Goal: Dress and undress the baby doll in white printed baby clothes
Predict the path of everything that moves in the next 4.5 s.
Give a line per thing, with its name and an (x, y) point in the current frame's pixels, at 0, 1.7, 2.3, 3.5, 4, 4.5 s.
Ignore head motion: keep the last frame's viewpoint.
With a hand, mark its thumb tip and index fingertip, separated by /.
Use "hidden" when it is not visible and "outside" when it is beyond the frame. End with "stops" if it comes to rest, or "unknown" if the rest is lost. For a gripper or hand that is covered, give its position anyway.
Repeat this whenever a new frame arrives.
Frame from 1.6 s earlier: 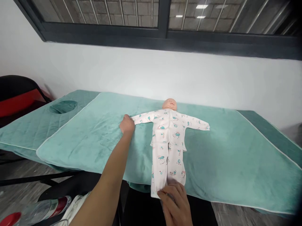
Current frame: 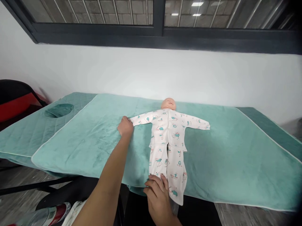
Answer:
baby doll: (168, 127) (171, 125) (168, 117) (170, 119) stops
white printed baby shirt: (168, 127) (179, 125) (175, 113) (189, 123) stops
white printed baby pants: (168, 169) (168, 169) (166, 154) (171, 154) stops
crumpled cream baby garment: (74, 213) (74, 213) (74, 213) (74, 213) (111, 174) (149, 133)
left hand: (128, 120)/(128, 120) (157, 125)/(157, 126) (156, 117)/(154, 117) unknown
right hand: (150, 189)/(144, 193) (187, 131)/(183, 125) (182, 120)/(179, 119) (188, 174)/(193, 181) (195, 172)/(195, 178) (174, 178)/(172, 135)

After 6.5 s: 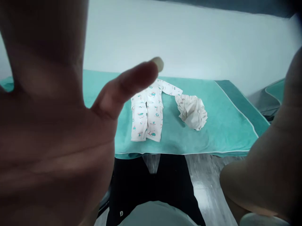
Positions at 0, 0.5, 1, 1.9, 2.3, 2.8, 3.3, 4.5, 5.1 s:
white printed baby shirt: (151, 94) (151, 94) (151, 94) (144, 93) (143, 93) (142, 91) (142, 90) (142, 88) (141, 86)

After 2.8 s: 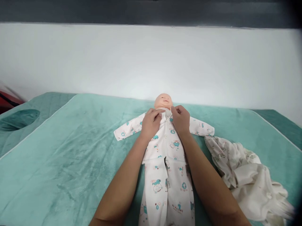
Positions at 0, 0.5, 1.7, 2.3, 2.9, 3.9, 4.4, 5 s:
white printed baby shirt: (165, 135) (165, 137) (167, 136) (166, 135) (166, 135) (164, 131) (166, 128) (185, 130)
left hand: (160, 115)/(166, 112) (160, 126)/(168, 123) (163, 127)/(168, 126) (166, 139)/(166, 138) (166, 137)/(168, 136) (163, 131)/(165, 133) (154, 126)/(156, 126) (127, 117)/(128, 113)
right hand: (173, 108)/(174, 114) (164, 127)/(170, 132) (175, 120)/(176, 127) (167, 143)/(175, 148) (169, 136)/(171, 141) (166, 131)/(168, 136) (177, 126)/(179, 130) (208, 120)/(209, 123)

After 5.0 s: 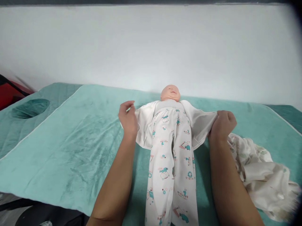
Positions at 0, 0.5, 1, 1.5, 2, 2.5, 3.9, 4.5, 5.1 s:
white printed baby shirt: (193, 122) (190, 112) (197, 124) (193, 124) (198, 127) (148, 128) (148, 132) (199, 130) (198, 129)
left hand: (134, 107)/(135, 103) (149, 110)/(150, 106) (141, 111)/(143, 107) (142, 110)/(144, 107) (142, 110)/(144, 107) (142, 110)/(143, 107) (140, 119)/(139, 112) (138, 121)/(138, 113) (192, 116)/(186, 107)
right hand: (219, 113)/(220, 117) (181, 116)/(178, 108) (211, 119)/(210, 107) (202, 116)/(196, 112) (208, 130)/(210, 134) (153, 121)/(150, 117) (147, 114)/(146, 109) (206, 121)/(212, 114) (210, 120)/(211, 123)

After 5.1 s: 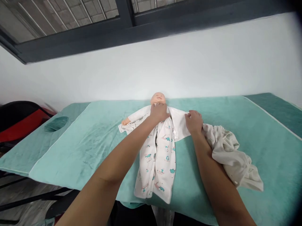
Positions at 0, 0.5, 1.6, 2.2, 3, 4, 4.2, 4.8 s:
baby doll: (158, 122) (155, 121) (147, 121) (143, 120) (145, 124) (149, 123) (152, 121) (153, 120)
white printed baby shirt: (178, 124) (179, 123) (175, 128) (173, 128) (172, 130) (161, 123) stops
white printed baby pants: (157, 158) (157, 158) (157, 158) (157, 158) (157, 158) (145, 157) (147, 154) (148, 154)
left hand: (169, 114)/(166, 107) (168, 115)/(170, 112) (170, 117)/(171, 116) (164, 114)/(164, 112) (174, 119)/(173, 116) (132, 126)/(134, 118) (135, 127)/(135, 116) (138, 128)/(137, 120)
right hand: (187, 115)/(187, 117) (193, 113)/(195, 115) (177, 118)/(179, 116) (183, 117)/(183, 116) (187, 109)/(186, 111) (155, 123)/(156, 117) (158, 120)/(159, 115) (159, 122)/(162, 120)

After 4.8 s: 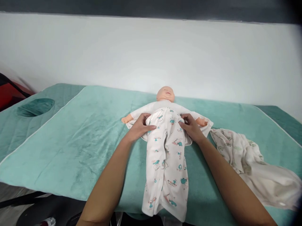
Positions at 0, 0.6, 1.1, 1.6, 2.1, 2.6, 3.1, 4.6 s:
white printed baby pants: (167, 159) (166, 165) (166, 165) (167, 165) (167, 165) (167, 169) (170, 179) (174, 195)
left hand: (156, 127)/(152, 117) (154, 136)/(155, 126) (155, 138)/(154, 130) (156, 139)/(151, 134) (155, 133)/(148, 134) (153, 151)/(149, 138) (156, 162)/(150, 150) (169, 221)/(162, 187)
right hand: (179, 122)/(181, 120) (181, 123)/(184, 124) (181, 125)/(183, 122) (178, 131)/(182, 124) (179, 126)/(185, 129) (180, 147)/(184, 140) (185, 157)/(186, 153) (182, 217)/(187, 189)

